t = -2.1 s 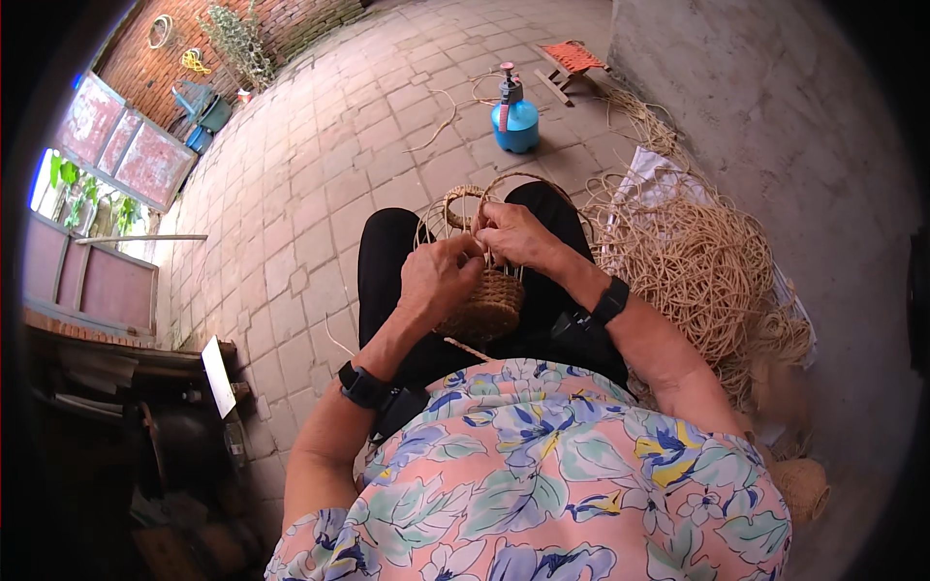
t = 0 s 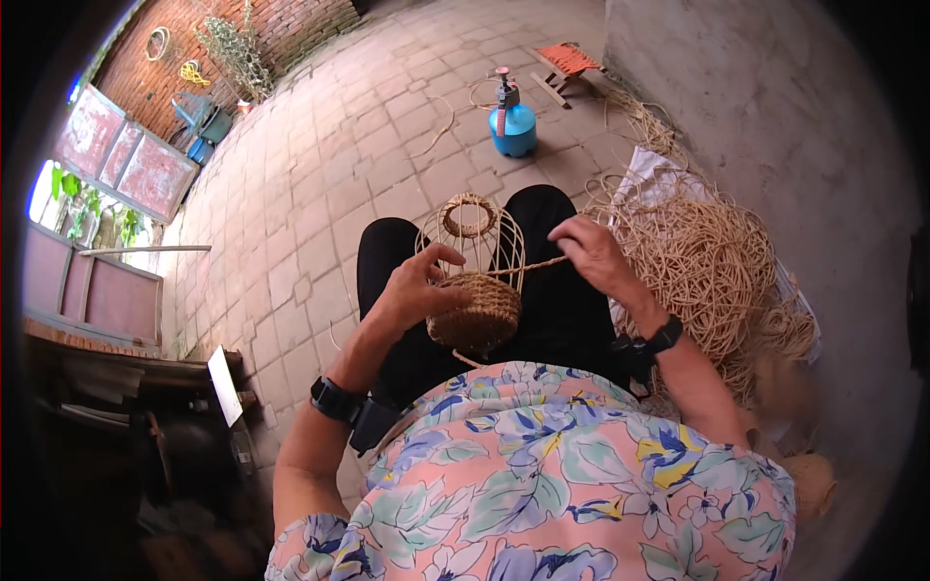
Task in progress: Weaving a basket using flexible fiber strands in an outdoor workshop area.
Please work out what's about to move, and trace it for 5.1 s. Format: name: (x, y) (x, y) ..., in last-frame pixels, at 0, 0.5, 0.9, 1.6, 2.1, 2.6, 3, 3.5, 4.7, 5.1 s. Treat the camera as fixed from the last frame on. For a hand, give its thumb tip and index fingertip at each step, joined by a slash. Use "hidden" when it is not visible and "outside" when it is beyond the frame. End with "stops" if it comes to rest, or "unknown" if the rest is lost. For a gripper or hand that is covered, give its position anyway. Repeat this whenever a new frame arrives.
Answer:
short twisted fiber strand: (535, 266) (515, 283) (579, 211) (556, 244) (539, 215) (477, 167) (481, 210) (524, 167) (541, 194) (496, 221)
left hand: (464, 299)/(455, 268) (471, 298)/(457, 259) (468, 303)/(453, 267) (448, 269)/(446, 257) (468, 277)/(466, 277) (454, 276)/(453, 266) (438, 258)/(442, 246) (463, 267)/(473, 258) (483, 268)/(497, 254) (450, 272)/(457, 261)
right hand: (568, 239)/(565, 235) (517, 287)/(515, 275) (637, 187)/(638, 183) (509, 283)/(516, 283) (517, 226)/(510, 229) (455, 233)/(460, 232) (505, 242)/(498, 239) (502, 206)/(503, 207) (513, 228)/(514, 226) (499, 223)/(500, 206)

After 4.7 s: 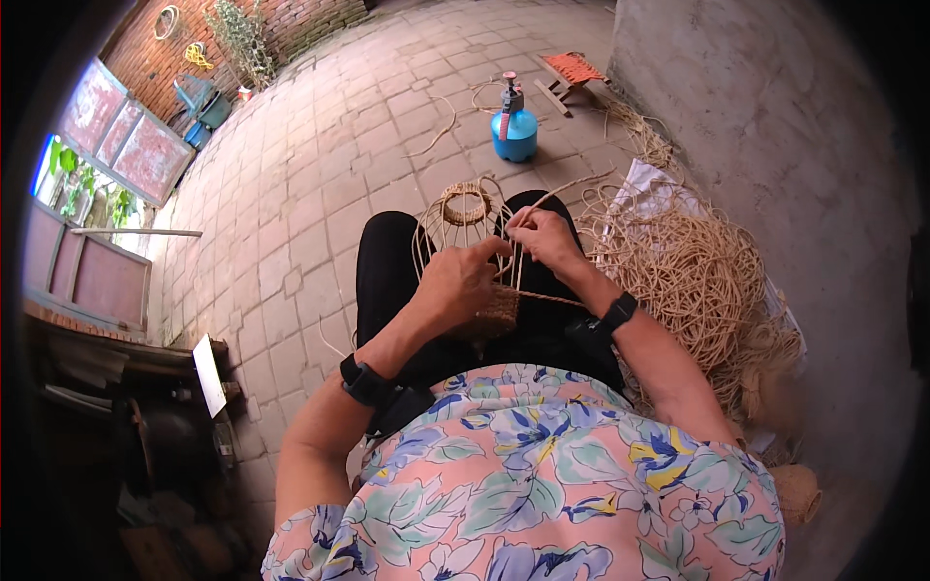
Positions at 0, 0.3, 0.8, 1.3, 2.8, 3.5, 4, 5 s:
short twisted fiber strand: (545, 199) (500, 223) (552, 261) (515, 219) (501, 235) (544, 274) (518, 239) (518, 277)
left hand: (486, 269)/(500, 255) (452, 270)/(459, 260) (486, 269)/(497, 257) (489, 269)/(503, 256) (458, 275)/(457, 276) (464, 271)/(469, 269) (494, 265)/(491, 266) (478, 281)/(477, 284)
right hand: (516, 231)/(515, 230) (503, 225)/(504, 208) (565, 250)/(562, 255) (511, 243)/(509, 239) (504, 238)/(507, 225) (546, 268)/(548, 278) (522, 227)/(523, 227) (533, 268)/(535, 274)

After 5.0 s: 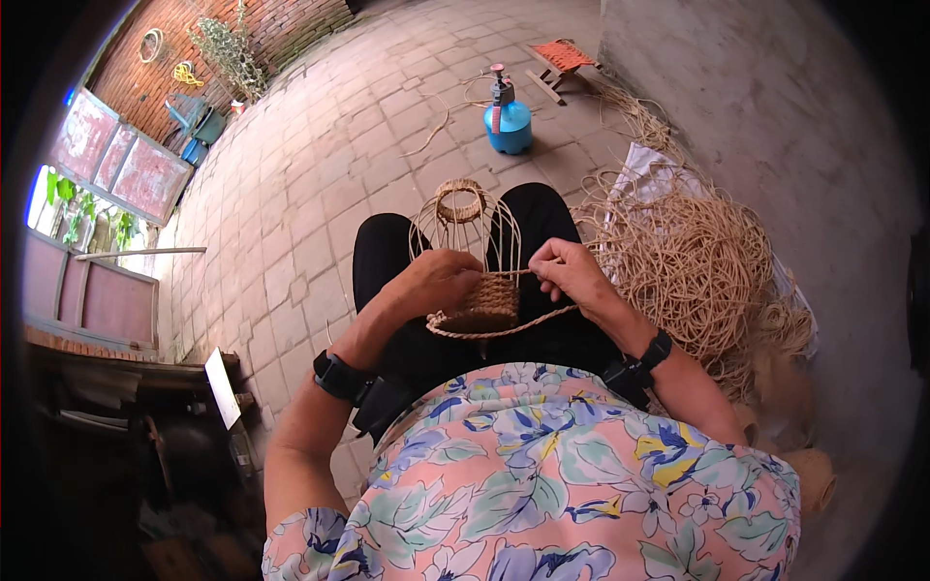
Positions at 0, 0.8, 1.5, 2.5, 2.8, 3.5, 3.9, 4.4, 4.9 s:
short twisted fiber strand: (517, 272) (488, 262) (502, 273) hidden hidden hidden hidden hidden hidden
twisted fiber weaving strand: (509, 331) (509, 331) (509, 331) (509, 331) (509, 331) (559, 247) (562, 223) (510, 185) (553, 223)
left hand: (476, 279)/(476, 282) (455, 288)/(457, 286) (470, 262)/(473, 258) (424, 277)/(429, 283) (435, 284)/(432, 286) (466, 280)/(464, 267) (498, 270)/(493, 270) (482, 266)/(474, 260) (483, 296)/(476, 274)
right hand: (532, 262)/(534, 267) (497, 255)/(495, 232) (517, 275)/(525, 272) (712, 263)/(714, 259) (567, 289)/(553, 296) (540, 261)/(531, 269) (538, 235)/(539, 239) (489, 230)/(490, 211) (551, 250)/(543, 254)

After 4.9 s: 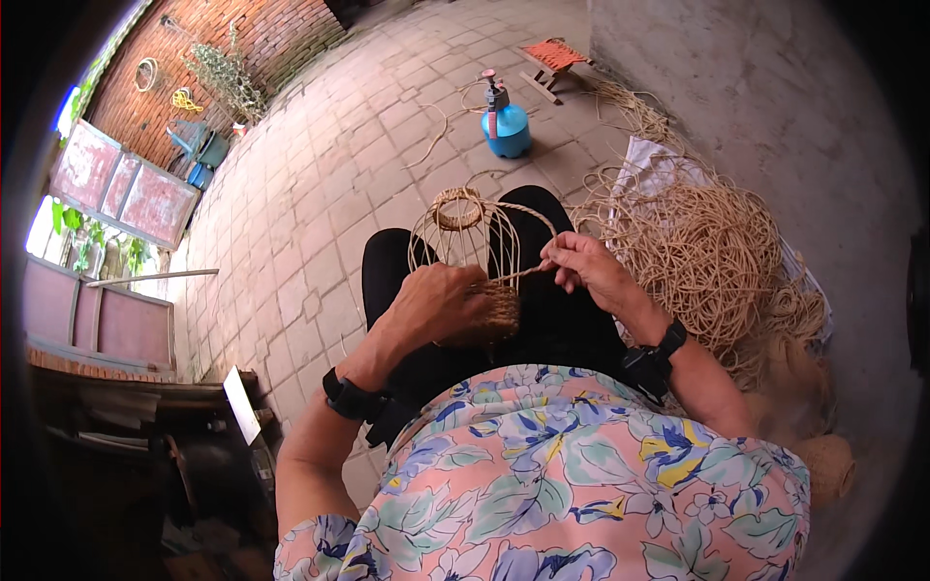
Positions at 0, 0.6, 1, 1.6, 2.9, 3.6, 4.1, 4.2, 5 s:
twisted fiber weaving strand: (549, 225) (493, 204) (552, 261) (553, 267) (461, 229) (555, 213) (470, 212) (469, 222) (515, 248)
left hand: (484, 303)/(477, 282) (461, 303)/(461, 288) (462, 306)/(460, 288) (495, 270)/(506, 258) (451, 287)/(452, 296) (463, 266)/(470, 260) (467, 280)/(457, 286) (468, 277)/(459, 281) (461, 299)/(450, 285)
right hand: (549, 252)/(542, 258) (493, 241)/(492, 222) (569, 271)/(556, 269) (560, 270)/(552, 293) (484, 241)/(474, 228) (561, 227)/(553, 244) (474, 226)/(476, 231) (478, 236)/(478, 239) (536, 250)/(529, 254)

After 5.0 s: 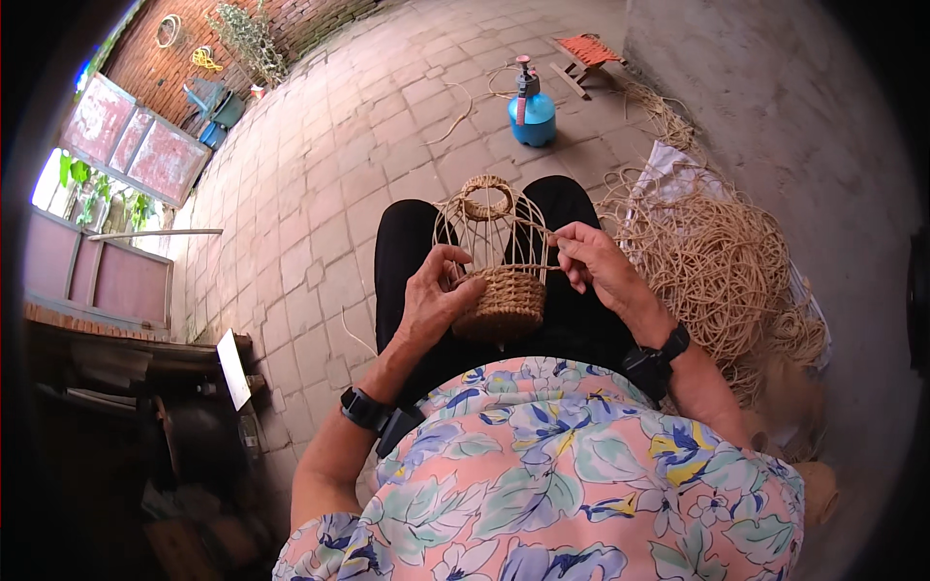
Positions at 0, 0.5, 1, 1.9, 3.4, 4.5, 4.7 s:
partly woven basket: (494, 275) (494, 273) (495, 273) (495, 272) (488, 268) (470, 262) (445, 265)
twisted fiber weaving strand: (546, 235) (591, 221) (533, 198) (574, 233) (598, 218) (592, 320) (592, 320)
left hand: (480, 282)/(469, 266) (484, 253)/(488, 242) (477, 253)/(481, 244) (446, 258)/(446, 247) (477, 250)/(473, 240) (491, 277)/(486, 273) (457, 281)/(456, 277)
right hand: (562, 240)/(553, 243) (594, 243)/(593, 250) (520, 210)/(521, 210) (555, 247)/(557, 258) (579, 240)/(571, 241) (717, 319)/(721, 321) (698, 309)/(702, 311)

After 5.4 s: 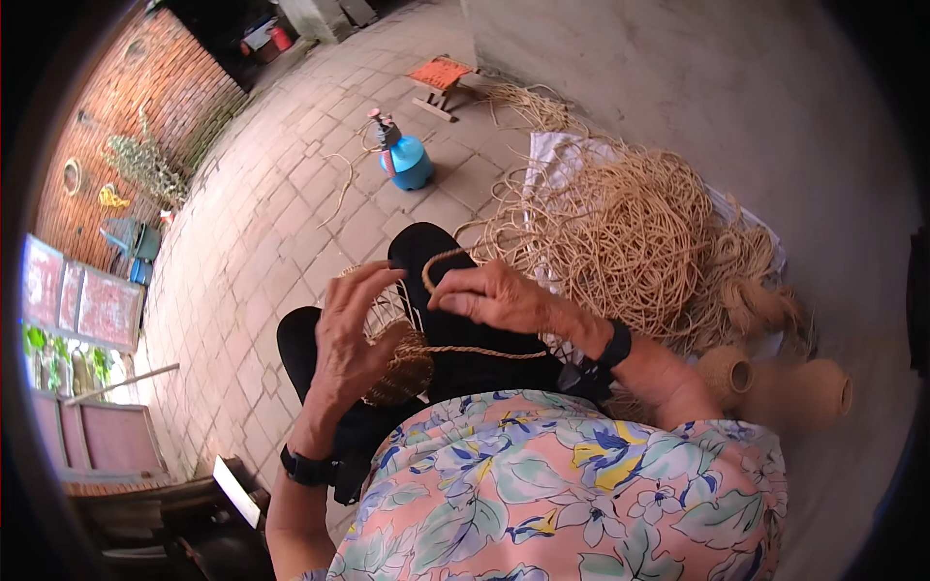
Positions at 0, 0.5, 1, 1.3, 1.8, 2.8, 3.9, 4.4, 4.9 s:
long twisted fiber strand: (430, 270) (410, 313) (323, 343) (311, 325) (385, 257) (272, 353) (443, 348) (510, 237) (586, 113)
left hand: (401, 326)/(398, 279) (337, 358)/(343, 364) (219, 322)/(234, 326) (196, 355)/(206, 350) (201, 488)/(205, 485) (188, 390)/(203, 388) unknown
right hand: (446, 308)/(441, 307) (463, 301)/(455, 301) (498, 251)/(490, 207) (427, 251)/(430, 243) (611, 31)/(608, 32) (394, 302)/(389, 295) unknown

